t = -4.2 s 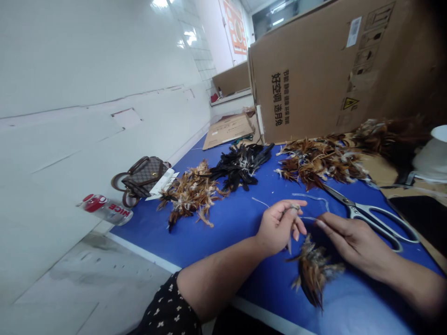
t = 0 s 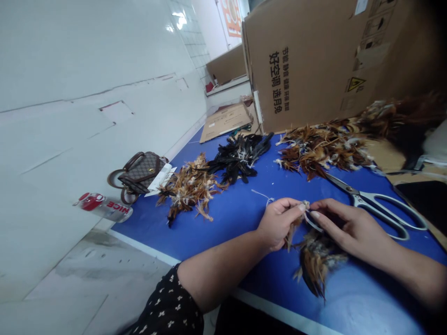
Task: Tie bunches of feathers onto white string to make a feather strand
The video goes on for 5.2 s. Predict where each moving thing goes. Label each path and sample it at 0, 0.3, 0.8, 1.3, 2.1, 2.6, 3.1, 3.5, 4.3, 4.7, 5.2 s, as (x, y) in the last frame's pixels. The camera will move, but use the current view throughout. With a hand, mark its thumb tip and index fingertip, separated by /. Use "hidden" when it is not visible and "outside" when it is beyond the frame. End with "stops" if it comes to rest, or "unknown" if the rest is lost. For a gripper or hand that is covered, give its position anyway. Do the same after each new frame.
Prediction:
small brown feather bunch: (296, 222) (299, 224) (299, 229) (306, 229) (307, 229) (306, 230) (305, 233) (305, 241) (314, 255) (309, 244) (310, 243)
white string: (310, 221) (312, 226) (313, 225) (312, 210) (309, 207) (310, 207) (309, 213) (317, 225) (313, 207) (307, 198) (302, 202)
left hand: (311, 205)/(304, 208) (316, 208)/(305, 212) (315, 211)/(307, 216) (310, 214)/(315, 211) (316, 215)/(305, 215) (310, 212)/(305, 214) (316, 216)/(306, 215) (324, 231)/(308, 220) (334, 237)/(317, 230) (325, 225)/(307, 221) (323, 228)/(300, 222)
right hand: (310, 217)/(307, 214) (310, 215)/(309, 219) (312, 213)/(309, 213) (317, 208)/(315, 214) (312, 213)/(315, 218) (311, 214)/(309, 216) (309, 224)/(313, 227) (320, 221)/(331, 232) (328, 210)/(324, 209) (321, 225)/(316, 223) (320, 235)/(325, 243)

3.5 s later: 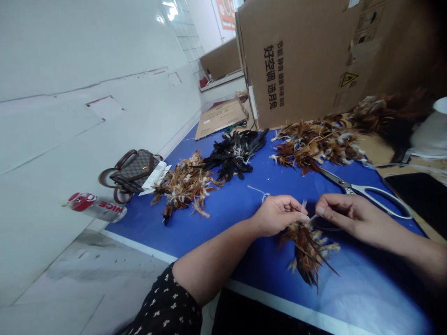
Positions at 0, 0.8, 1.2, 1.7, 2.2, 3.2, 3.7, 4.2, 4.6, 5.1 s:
small brown feather bunch: (300, 234) (308, 246) (303, 236) (304, 235) (304, 235) (301, 223) (297, 213) (299, 219) (298, 226) (293, 223)
white string: (311, 218) (307, 200) (301, 191) (297, 195) (296, 200) (295, 194) (306, 201) (294, 190) stops
left hand: (317, 223)/(302, 213) (326, 228)/(311, 222) (319, 217)/(301, 214) (316, 220)/(295, 215) (315, 225)/(296, 218) (306, 207)/(298, 213) (302, 200)/(287, 204) (303, 201)/(290, 206) (304, 199)/(296, 206) (302, 199)/(290, 208)
right hand: (313, 213)/(324, 223) (321, 203)/(318, 202) (315, 217)/(310, 216) (314, 227)/(319, 234) (309, 216)/(309, 217) (309, 207)/(306, 211) (318, 206)/(315, 205) (310, 205)/(312, 214) (312, 211)/(320, 222) (315, 215)/(317, 222)

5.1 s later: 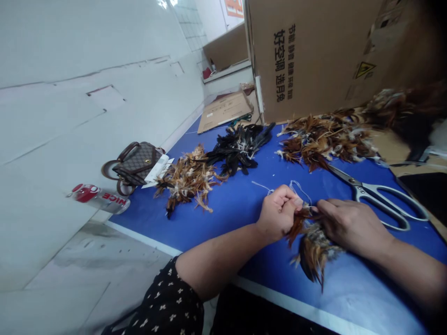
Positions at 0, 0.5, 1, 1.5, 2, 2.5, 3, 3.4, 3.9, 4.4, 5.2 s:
small brown feather bunch: (299, 221) (300, 224) (306, 227) (302, 223) (297, 228) (303, 221) (305, 221) (305, 222) (303, 220) (301, 216) (303, 210)
white string: (302, 191) (309, 192) (309, 176) (316, 178) (308, 188) (307, 188) (306, 189) (305, 189) (307, 189) (307, 189) (310, 191)
left hand: (312, 198)/(297, 206) (317, 209)/(310, 208) (311, 213)/(313, 214) (317, 205)/(309, 207) (311, 198)/(303, 204) (310, 206)/(304, 204) (310, 208)/(312, 209) (308, 209)/(307, 210) (314, 212)/(300, 207) (306, 204)/(296, 201) (310, 207)/(296, 215)
right hand: (322, 214)/(324, 222) (326, 209)/(323, 217) (319, 214)/(312, 214) (314, 215)/(308, 201) (315, 217)/(302, 213) (317, 205)/(313, 205) (313, 204)/(311, 208) (310, 209)/(308, 211) (315, 205)/(311, 207) (319, 200)/(318, 208) (321, 200)/(321, 206)

